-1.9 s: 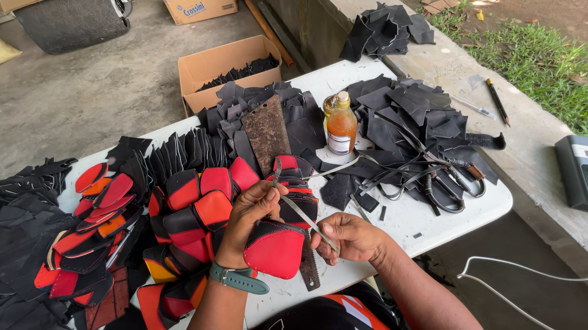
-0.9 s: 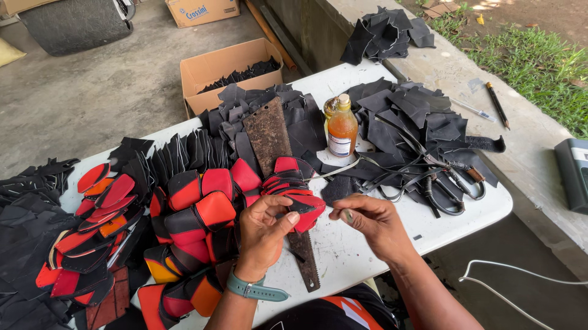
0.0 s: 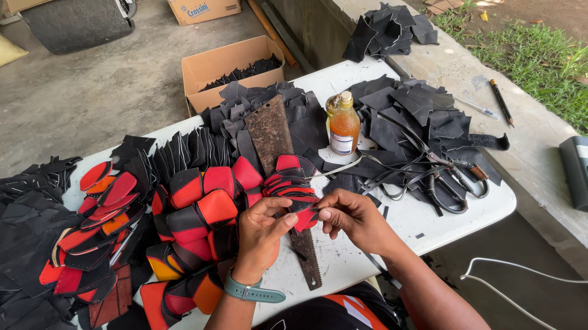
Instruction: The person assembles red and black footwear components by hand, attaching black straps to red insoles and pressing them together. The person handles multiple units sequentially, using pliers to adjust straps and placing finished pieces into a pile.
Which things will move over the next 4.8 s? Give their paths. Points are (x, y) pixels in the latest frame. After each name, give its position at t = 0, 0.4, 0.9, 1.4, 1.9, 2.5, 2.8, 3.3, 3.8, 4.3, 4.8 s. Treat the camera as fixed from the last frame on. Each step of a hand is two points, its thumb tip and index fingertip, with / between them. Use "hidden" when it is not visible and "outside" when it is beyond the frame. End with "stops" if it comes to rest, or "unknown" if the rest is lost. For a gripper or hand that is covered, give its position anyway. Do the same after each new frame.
thin black strap with grey underside: (322, 210) (321, 202) (319, 205) (320, 207) (326, 203) (314, 204) (312, 206) (307, 207) (312, 211) (312, 219) (308, 219)
left hand: (291, 216)/(290, 203) (285, 212)/(287, 196) (293, 213)/(292, 197) (296, 217)/(298, 201) (287, 214)/(288, 202) (293, 217)/(287, 209) (295, 218)/(284, 210) (298, 221)/(292, 205) (289, 225)/(283, 213) (285, 233)/(271, 216) (294, 232)/(273, 216)
right hand: (323, 211)/(319, 213) (323, 204)/(317, 204) (310, 212)/(312, 213) (313, 215)/(316, 216) (329, 210)/(331, 200) (325, 199)/(326, 199) (321, 203)/(322, 203) (318, 203)/(318, 202) (325, 204)/(326, 198) (317, 209)/(316, 209) (315, 232)/(315, 227)

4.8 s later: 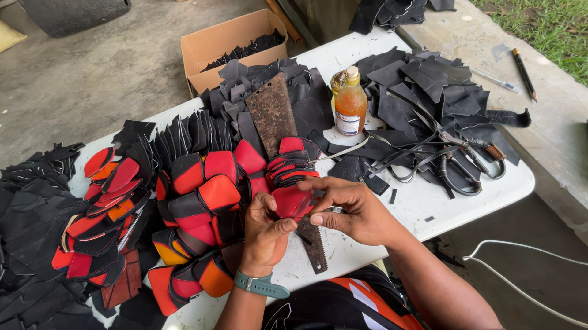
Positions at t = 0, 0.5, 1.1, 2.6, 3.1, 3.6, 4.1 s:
red and black stitched leather piece: (290, 203) (292, 210) (290, 209) (288, 226) (310, 227) (295, 213) (295, 221)
thin black strap with grey underside: (308, 208) (305, 214) (307, 214) (310, 223) (311, 230) (310, 220) (311, 219)
left hand: (294, 222)/(273, 206) (289, 241)/(271, 219) (295, 226)/(276, 218) (289, 252)/(273, 226) (280, 259)/(297, 204) (305, 236)/(295, 198) (298, 247)/(294, 207)
right hand: (315, 222)/(315, 217) (312, 208)/(316, 205) (314, 205)/(316, 200) (321, 212)/(326, 205) (312, 229)/(319, 221) (312, 220)/(314, 211) (318, 215)/(323, 206)

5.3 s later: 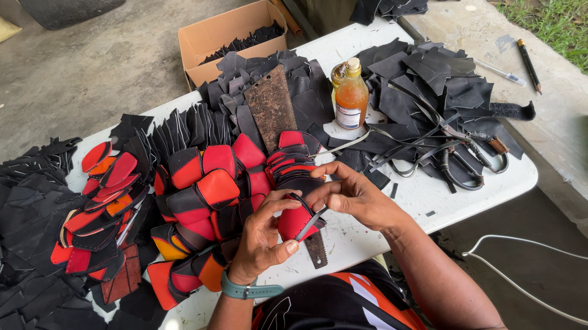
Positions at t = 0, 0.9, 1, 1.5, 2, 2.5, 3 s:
red and black stitched leather piece: (298, 219) (321, 221) (323, 219) (325, 209) (324, 209) (325, 209) (317, 194)
thin black strap with grey underside: (312, 220) (333, 218) (335, 216) (333, 209) (330, 209) (332, 210) (322, 193)
large scissors with wrapped handles: (456, 137) (456, 137) (456, 137) (457, 136) (483, 109) (506, 77) (532, 63)
left hand: (292, 245)/(299, 206) (337, 241)/(328, 197) (338, 241)/(330, 198) (338, 233)/(323, 204) (338, 235)/(322, 203) (339, 234)/(323, 203) (331, 220)/(314, 188)
right hand: (326, 203)/(315, 175) (342, 220)/(339, 211) (344, 225)/(341, 218) (467, 164)/(472, 138) (491, 139)/(511, 110) (484, 122)/(552, 80) (471, 95)/(554, 80)

